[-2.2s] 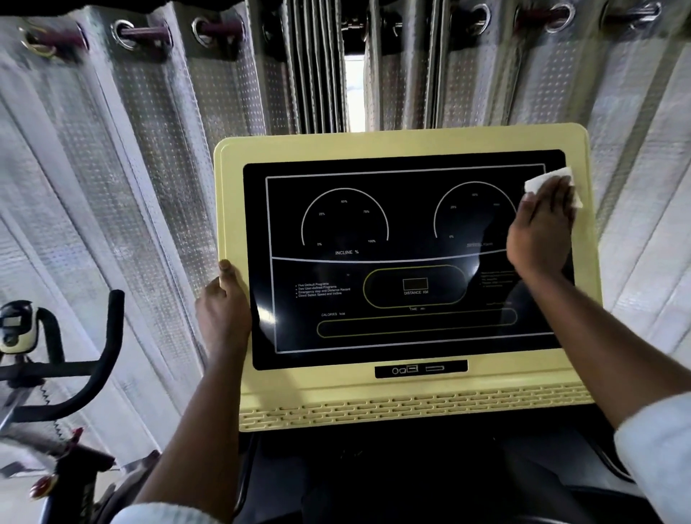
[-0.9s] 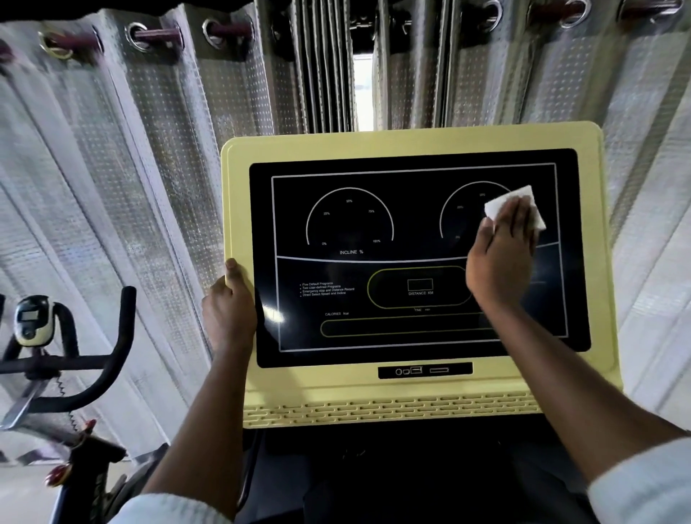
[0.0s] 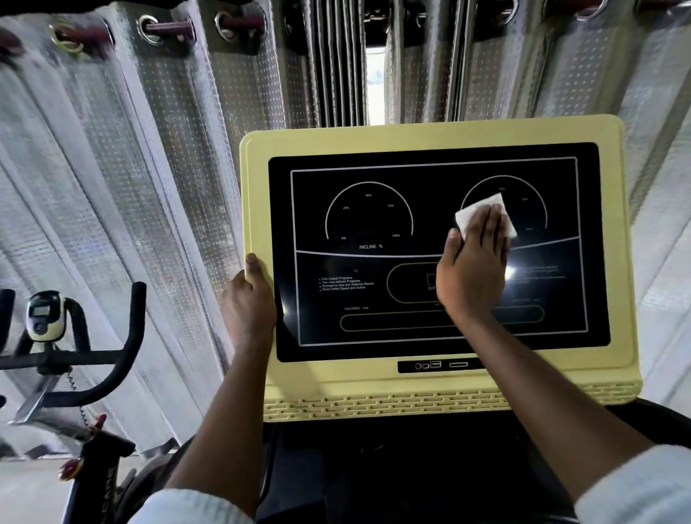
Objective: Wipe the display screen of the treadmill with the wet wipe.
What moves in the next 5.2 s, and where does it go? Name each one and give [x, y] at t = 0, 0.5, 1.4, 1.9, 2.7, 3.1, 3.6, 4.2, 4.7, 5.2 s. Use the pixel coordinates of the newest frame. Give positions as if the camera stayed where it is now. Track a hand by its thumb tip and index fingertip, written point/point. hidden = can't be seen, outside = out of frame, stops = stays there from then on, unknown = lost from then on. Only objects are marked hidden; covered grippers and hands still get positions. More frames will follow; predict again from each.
white folded wet wipe: [486, 217] [443, 227] [378, 233] [327, 236] [292, 245] [290, 221] [275, 199] [292, 168] [321, 165] [356, 164]
right hand: [458, 233]/[491, 211] [415, 240]/[446, 218] [349, 250]/[382, 225] [306, 265]/[323, 227] [283, 282]/[281, 241] [285, 250]/[279, 211] [268, 234]/[264, 191] [280, 196]/[285, 159] [308, 191]/[316, 155] [340, 191]/[353, 153]

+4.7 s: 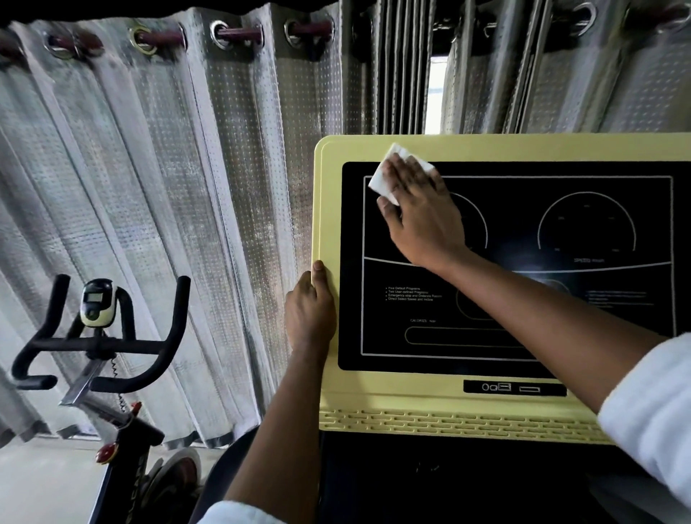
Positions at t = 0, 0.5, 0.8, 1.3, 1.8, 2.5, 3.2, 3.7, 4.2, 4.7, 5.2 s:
white folded wet wipe: [398, 172] [434, 173] [457, 174] [458, 170] [457, 190] [516, 178] [566, 173] [587, 191] [620, 183] [646, 173] [677, 172]
right hand: [383, 198]/[392, 161] [416, 199]/[430, 162] [436, 196]/[459, 162] [445, 186]/[465, 151] [451, 210]/[461, 173] [510, 193]/[529, 162] [560, 189]/[582, 157] [578, 205]/[606, 174] [608, 199]/[639, 169] [639, 189]/[666, 157] [667, 187]/outside

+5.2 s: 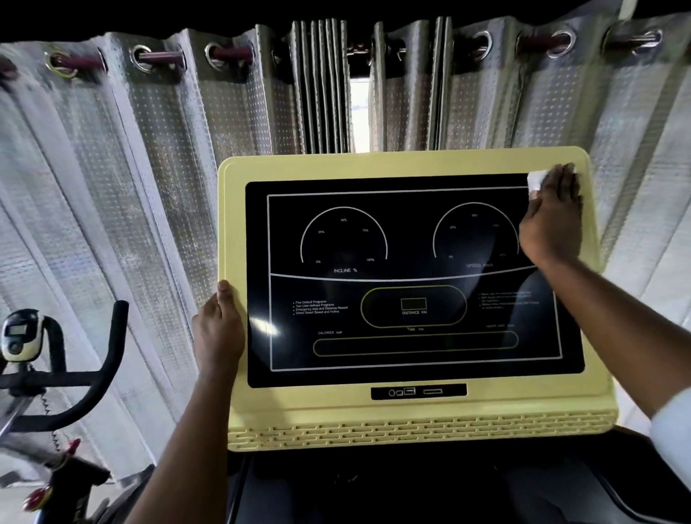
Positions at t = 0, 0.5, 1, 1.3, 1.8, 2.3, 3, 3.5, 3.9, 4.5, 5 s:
white folded wet wipe: [548, 182] [535, 158] [559, 156] [540, 156] [482, 156] [431, 160] [398, 162] [378, 163] [336, 164] [297, 163] [246, 172]
right hand: [541, 196]/[562, 170] [531, 171]/[545, 143] [551, 169]/[570, 144] [536, 169]/[555, 142] [482, 169]/[494, 138] [432, 170]/[439, 141] [397, 177]/[402, 143] [382, 178]/[390, 142] [339, 177]/[343, 141] [294, 181]/[295, 142] [249, 185]/[240, 149]

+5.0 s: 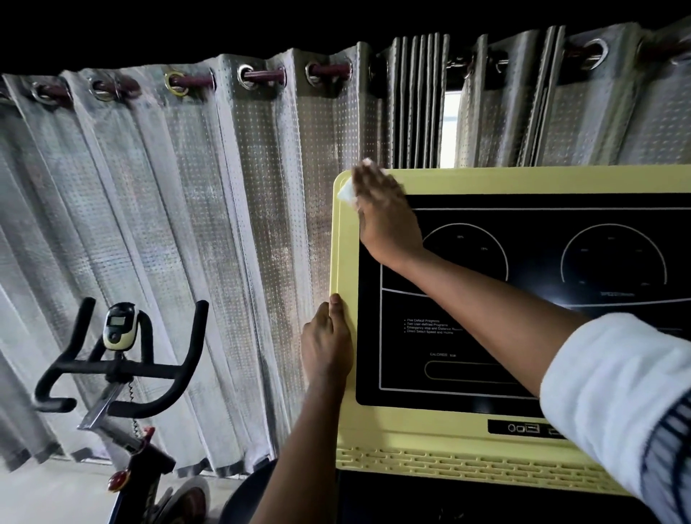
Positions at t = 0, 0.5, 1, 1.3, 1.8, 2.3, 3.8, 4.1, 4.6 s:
white folded wet wipe: [363, 185] [351, 190] [350, 176] [346, 218] [345, 218] [346, 196] [348, 288] [347, 285] [349, 327]
left hand: [333, 296]/[342, 324] [359, 221]/[345, 185] [361, 197]/[343, 170] [361, 246]/[342, 217] [363, 238]/[342, 208] [369, 217]/[350, 186] [376, 315]/[353, 282] [373, 312]/[351, 279] [376, 355]/[353, 320]
right hand: [364, 198]/[359, 162] [371, 199]/[359, 172] [454, 156]/[463, 179] [454, 156]/[460, 181] [456, 156]/[460, 178] stops

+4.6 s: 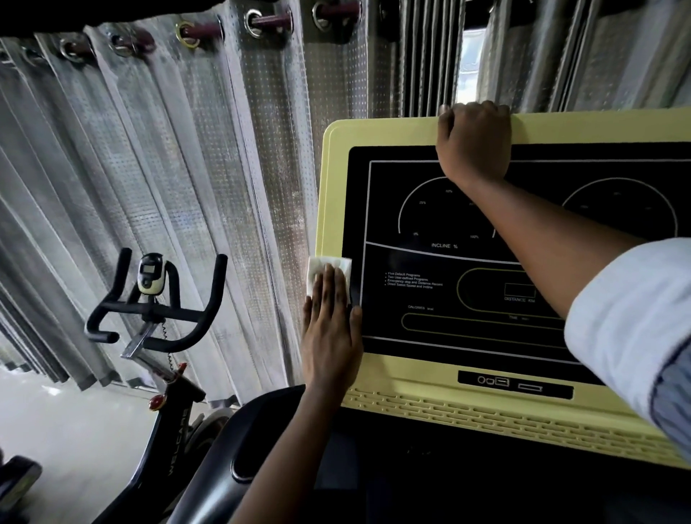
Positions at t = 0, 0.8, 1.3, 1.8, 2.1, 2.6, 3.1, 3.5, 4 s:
white folded wet wipe: [329, 277] [324, 314] [323, 359] [323, 351] [322, 348] [336, 346] [383, 367] [320, 396] [349, 385]
left hand: [354, 304]/[335, 271] [349, 345]/[329, 311] [347, 389]/[325, 353] [330, 374]/[322, 339] [264, 349]/[274, 330] [309, 302]/[338, 333] [306, 302]/[336, 320] stops
right hand: [449, 104]/[460, 122] [450, 105]/[462, 123] [449, 108]/[459, 124] [362, 346]/[352, 318] [314, 388]/[326, 347] [304, 392]/[328, 350] [337, 395]/[376, 364] [283, 426]/[311, 388] [301, 406]/[341, 379]

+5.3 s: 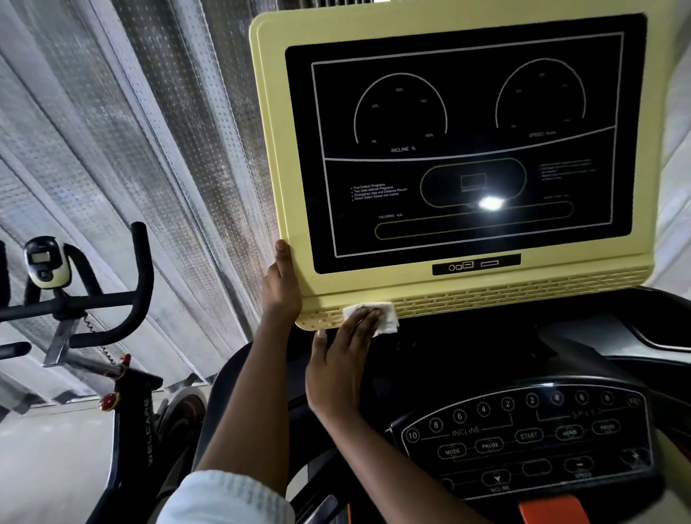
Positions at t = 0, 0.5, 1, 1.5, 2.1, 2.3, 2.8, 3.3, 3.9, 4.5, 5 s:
white folded wet wipe: [371, 319] [440, 304] [453, 305] [480, 301] [515, 295] [544, 290] [557, 285] [606, 280] [610, 280] [477, 295] [341, 286]
left hand: [280, 243]/[283, 251] [280, 245]/[308, 262] [283, 245]/[306, 276] [280, 246]/[293, 266] [279, 247]/[296, 271] [277, 245]/[294, 271] [278, 245]/[284, 267] [277, 247]/[293, 276] [276, 248]/[289, 277] [277, 248]/[275, 268] [277, 246]/[281, 263]
right hand: [324, 330]/[367, 308] [385, 301]/[437, 297] [397, 301]/[448, 294] [428, 294]/[476, 287] [461, 285]/[509, 282] [491, 275]/[536, 279] [503, 272]/[548, 275] [551, 262]/[596, 272] [554, 265]/[602, 272] [424, 292]/[471, 284] [318, 335]/[329, 284]

